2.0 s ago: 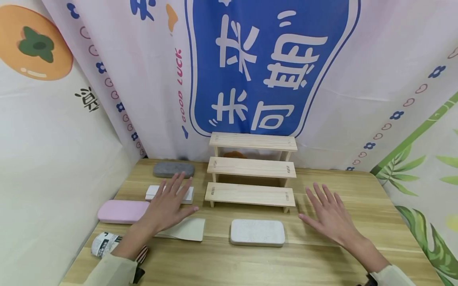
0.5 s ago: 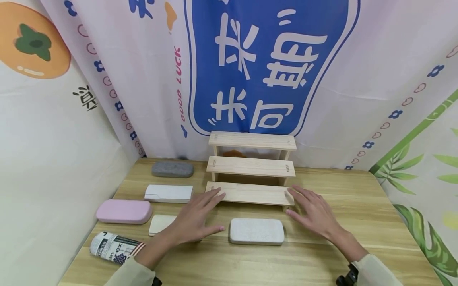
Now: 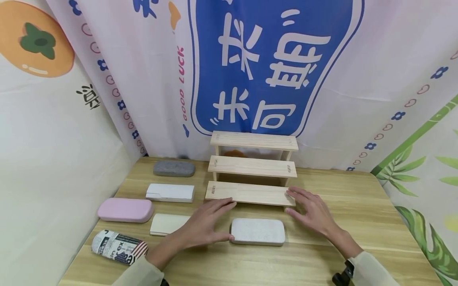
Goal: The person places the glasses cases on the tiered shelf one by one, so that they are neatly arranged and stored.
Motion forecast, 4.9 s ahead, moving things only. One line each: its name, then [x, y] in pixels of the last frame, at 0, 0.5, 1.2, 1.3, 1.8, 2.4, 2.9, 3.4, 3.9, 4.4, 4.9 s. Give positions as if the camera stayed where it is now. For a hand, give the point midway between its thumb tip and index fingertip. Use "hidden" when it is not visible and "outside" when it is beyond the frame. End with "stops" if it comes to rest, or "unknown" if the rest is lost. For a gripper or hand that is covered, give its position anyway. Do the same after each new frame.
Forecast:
white rounded glasses case: [258, 231] [258, 231] [258, 231] [258, 232] [258, 231] [258, 233] [256, 231] [255, 220] [254, 205] [257, 191] [262, 176]
left hand: [229, 219] [239, 227] [243, 231] [243, 231] [242, 231] [241, 231] [239, 229] [237, 218] [236, 204] [239, 189] [244, 174]

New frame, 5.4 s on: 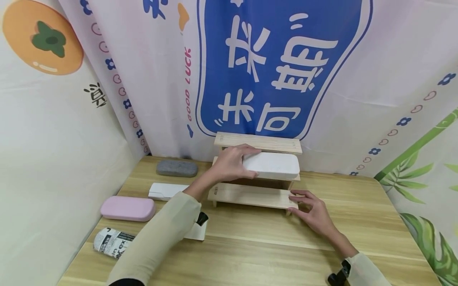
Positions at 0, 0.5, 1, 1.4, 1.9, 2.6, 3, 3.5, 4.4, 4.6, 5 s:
white rounded glasses case: [270, 165] [276, 153] [281, 146] [284, 144] [285, 143] stops
left hand: [253, 162] [258, 152] [264, 145] [267, 143] [268, 141] [268, 139] [269, 139] [268, 138] [261, 149] [257, 153] [247, 165]

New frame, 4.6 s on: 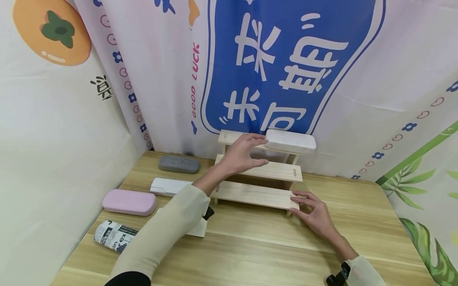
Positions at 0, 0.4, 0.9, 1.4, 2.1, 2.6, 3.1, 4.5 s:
flag and newsprint patterned glasses case: [120, 238] [120, 238] [120, 238] [120, 238] [120, 238] [120, 238] [120, 238] [134, 240]
left hand: [261, 152] [251, 164] [233, 182] [214, 197] [187, 207] [165, 215] [142, 224] [125, 238]

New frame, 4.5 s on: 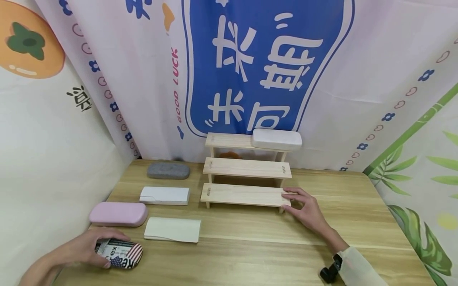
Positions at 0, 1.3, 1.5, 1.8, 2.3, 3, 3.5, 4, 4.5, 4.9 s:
flag and newsprint patterned glasses case: [117, 253] [120, 251] [121, 247] [125, 242] [133, 234] [150, 217] [160, 206] [171, 195] [182, 185] [189, 175]
left hand: [114, 251] [118, 251] [120, 248] [123, 243] [128, 235] [147, 217] [157, 207] [167, 196] [178, 185] [184, 176]

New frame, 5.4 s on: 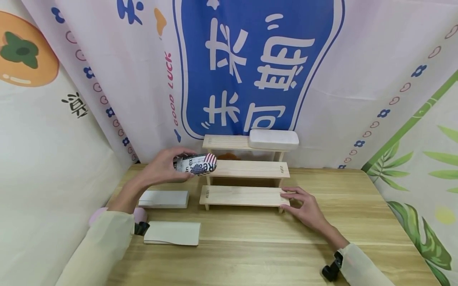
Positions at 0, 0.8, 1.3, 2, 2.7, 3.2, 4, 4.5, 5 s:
flag and newsprint patterned glasses case: [195, 164] [208, 146] [213, 144] [221, 139] [225, 140] stops
left hand: [189, 165] [201, 148] [207, 145] [215, 139] [220, 138] [222, 138] [223, 137] [223, 137] [220, 140]

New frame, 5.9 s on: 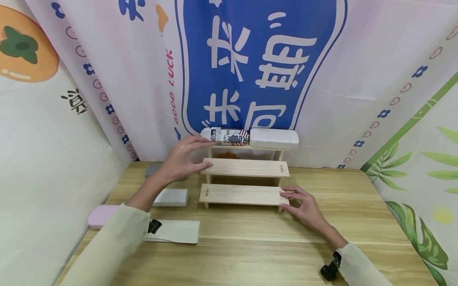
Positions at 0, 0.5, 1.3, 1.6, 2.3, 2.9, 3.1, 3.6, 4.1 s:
left hand: [208, 155] [196, 169] [185, 195] [182, 205] [173, 223] [166, 229] stops

